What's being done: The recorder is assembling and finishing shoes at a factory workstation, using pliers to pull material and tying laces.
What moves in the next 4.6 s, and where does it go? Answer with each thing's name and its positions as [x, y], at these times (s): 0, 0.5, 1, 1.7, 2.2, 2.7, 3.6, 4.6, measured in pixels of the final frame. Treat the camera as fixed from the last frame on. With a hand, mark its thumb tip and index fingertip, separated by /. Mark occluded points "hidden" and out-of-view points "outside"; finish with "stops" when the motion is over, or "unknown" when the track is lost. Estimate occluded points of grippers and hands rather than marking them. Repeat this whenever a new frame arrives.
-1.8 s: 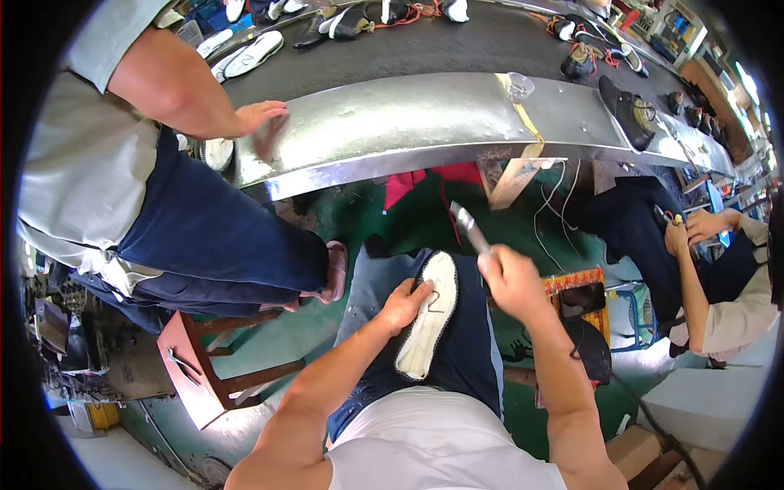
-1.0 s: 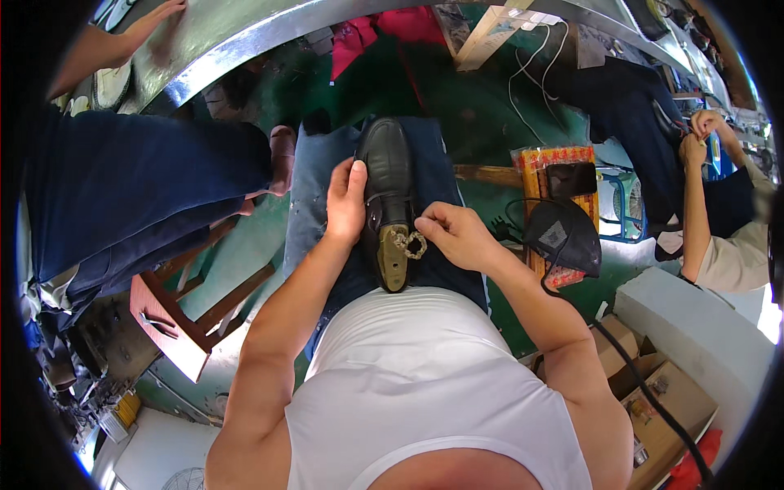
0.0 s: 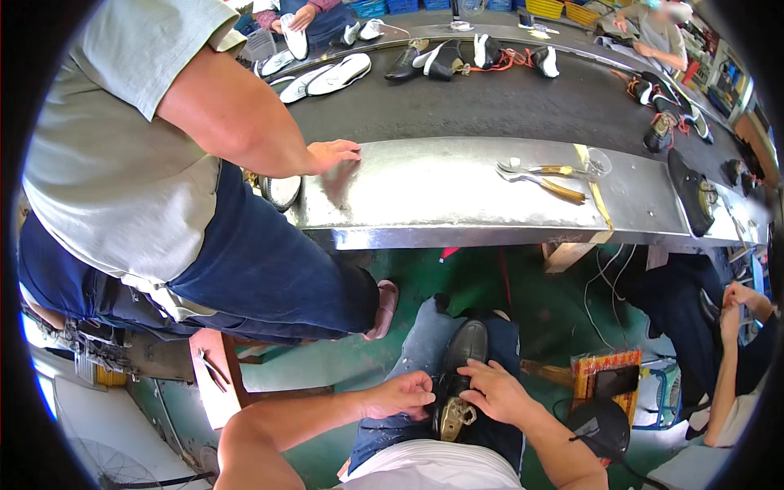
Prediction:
left hand: [430, 392]/[432, 391] [447, 376]/[443, 395] [485, 382]/[488, 377] [474, 370]/[483, 356] [438, 370]/[431, 381] [474, 376]/[476, 370] [469, 383]/[466, 382] [459, 382]/[466, 376]
right hand: [463, 399]/[477, 393] [484, 391]/[495, 387] [476, 371]/[483, 367] [488, 358]/[481, 358] [520, 380]/[521, 384] [507, 385]/[511, 385] [485, 398]/[490, 386] [477, 375]/[477, 370]

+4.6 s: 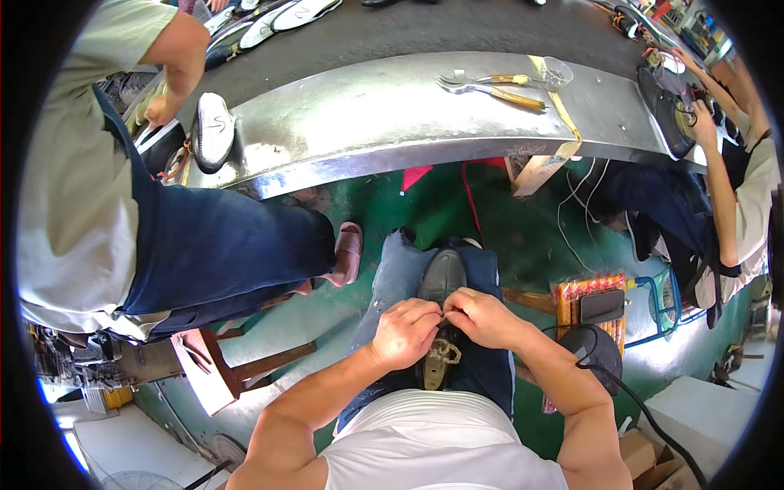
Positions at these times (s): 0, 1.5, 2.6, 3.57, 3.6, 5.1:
black shoe with black laces: [440, 318] [442, 324] [439, 322] [429, 331] [421, 329] [465, 23]
dark shoe with white sole marked 2: [306, 11] hidden hidden hidden hidden [343, 11]
left hand: [431, 327]/[437, 320] [437, 338]/[437, 302] [426, 328]/[414, 347] [424, 356]/[409, 322] [413, 352]/[409, 328] [327, 6]/[316, 16]
right hand: [449, 317]/[448, 312] [451, 304]/[448, 303] [458, 310]/[461, 311] [488, 283]/[492, 270] [489, 285]/[495, 270] [509, 125]/[536, 110]

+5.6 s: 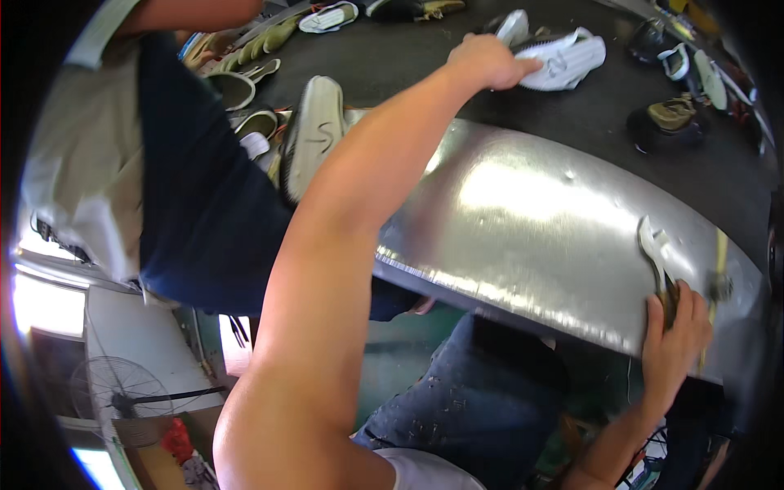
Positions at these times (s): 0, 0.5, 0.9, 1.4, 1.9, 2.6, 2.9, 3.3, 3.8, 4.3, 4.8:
lasting pliers with yellowish handles: [659, 267] [530, 433] [528, 438] [539, 443] [539, 466] [492, 473] [508, 425] [512, 440] [530, 423] [498, 465] [488, 453]
black shoe with orange laces: [314, 137] [314, 137] [348, 112] [452, 424] [481, 431] [466, 464] [470, 447] [477, 442] [480, 434] [490, 430] [496, 425]
dark shoe with white sole marked 2: [557, 61] [511, 257] stops
dark shoe with white sole: [506, 32] [433, 202] stops
left hand: [539, 68]/[495, 60] [391, 178]/[368, 143] [360, 110]/[322, 115] [411, 451]/[397, 379] [536, 409]/[533, 379] [483, 438]/[507, 406] [489, 412]/[517, 383] [508, 401]/[523, 381] [469, 416]/[489, 391] [459, 444]/[472, 401] [477, 408]/[480, 387]
right hand: [657, 301]/[687, 285] [509, 451]/[520, 446] [508, 454]/[518, 449] [518, 454]/[525, 449] [524, 477]/[525, 463] outside/[477, 480] [498, 444]/[504, 437] [504, 468]/[509, 462] [499, 442]/[524, 433] [496, 488]/[512, 468] [483, 473]/[495, 466]

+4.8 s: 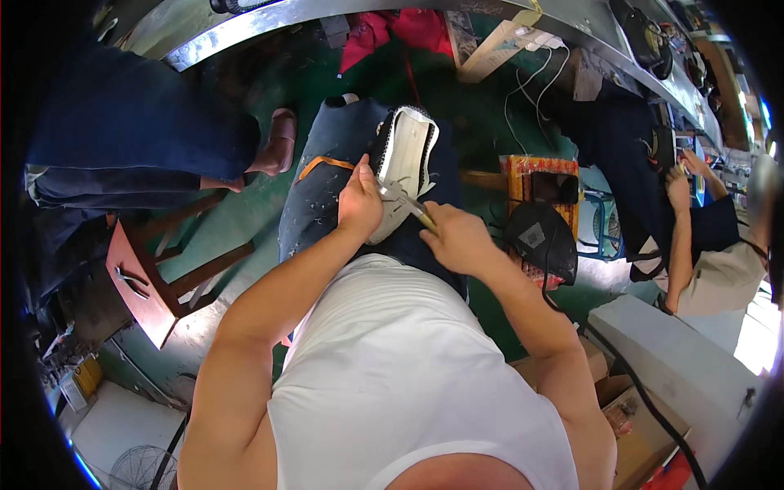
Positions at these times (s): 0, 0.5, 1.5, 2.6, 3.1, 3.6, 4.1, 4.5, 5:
lasting pliers with yellowish handles: [414, 208] [427, 190] [464, 197] [419, 198] [424, 199] [421, 183] [415, 198] [436, 203] [424, 166]
black shoe with orange laces: [399, 174] [403, 175] [394, 172] [401, 195] [404, 193] [401, 194] stops
left hand: [366, 164]/[362, 156] [386, 184]/[385, 150] [364, 229]/[366, 159] [374, 183]/[366, 193] [380, 184]/[369, 198] [374, 158]/[398, 170] [382, 159]/[387, 161] [405, 160]/[405, 159] [409, 171]/[402, 163]
right hand: [427, 233]/[433, 218] [435, 216]/[438, 207] [467, 208]/[452, 217] [428, 231]/[431, 224] [429, 229]/[429, 226] [445, 216]/[458, 212] [412, 218]/[406, 227] [449, 229]/[432, 234] [433, 182]/[449, 197]

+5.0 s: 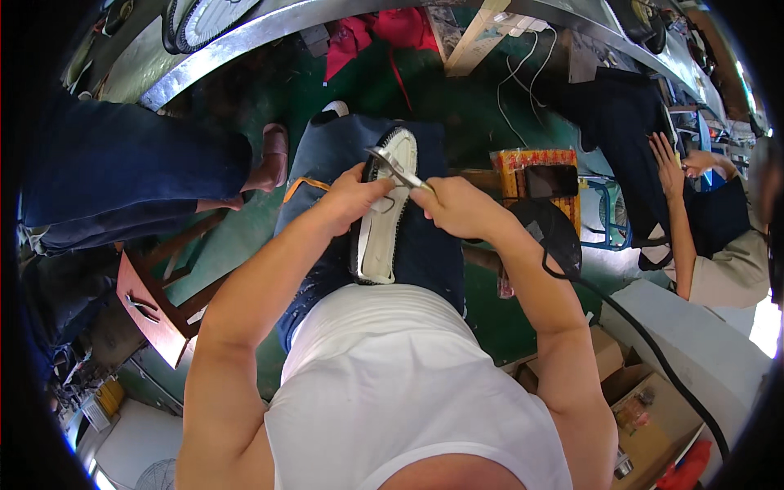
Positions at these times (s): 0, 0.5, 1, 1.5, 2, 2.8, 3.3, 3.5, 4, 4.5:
lasting pliers with yellowish handles: [405, 175] [405, 229] [398, 228] [400, 257] [396, 248] [432, 191] [395, 226] [396, 229] [445, 41] outside
black shoe with orange laces: [383, 206] [385, 206] [381, 207] [384, 205] [380, 207] [390, 203] [386, 204] [388, 202] [374, 198] [370, 196]
left hand: [391, 180]/[387, 172] [395, 179]/[394, 182] [374, 191]/[384, 176] [389, 197]/[376, 174] [385, 197]/[377, 175] [382, 223]/[361, 184] [382, 234]/[352, 182] [388, 243]/[354, 183] [322, 150]/[359, 148] [333, 155]/[374, 168]
right hand: [415, 192]/[435, 204] [439, 250]/[432, 215] [411, 241]/[414, 229] [436, 270]/[435, 255] [406, 269]/[418, 265] [430, 192]/[426, 214] [399, 237]/[418, 235] [403, 245]/[423, 244] [445, 69]/[457, 52] [393, 185]/[408, 219]

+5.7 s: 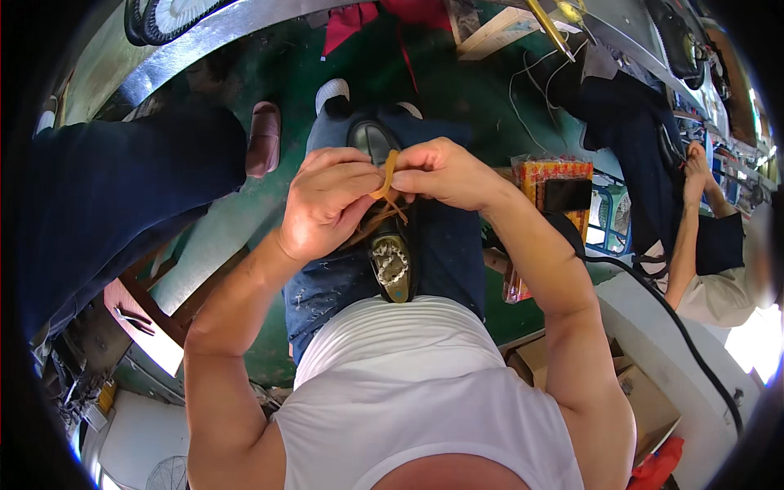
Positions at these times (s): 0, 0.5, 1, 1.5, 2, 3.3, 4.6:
lasting pliers with yellowish handles: [549, 22] [549, 22] [549, 22] [549, 22] [549, 22] [549, 22] [437, 174]
black shoe with orange laces: [386, 214] [383, 206] [385, 210] [383, 204] [378, 203] [365, 207] hidden
dark shoe with white sole marked 2: [181, 17] [181, 17] [181, 17] [181, 17] [181, 17] [181, 17] outside
left hand: [371, 195]/[379, 185] [316, 230]/[321, 233] [349, 237]/[352, 204] [347, 218]/[363, 198] [336, 254]/[338, 256] [367, 241]/[347, 175] outside
right hand: [394, 178]/[383, 182] [459, 220]/[462, 226] [464, 229]/[458, 231] [459, 212]/[454, 216] [391, 167]/[392, 162] [513, 31]/outside [429, 196]/[438, 172]

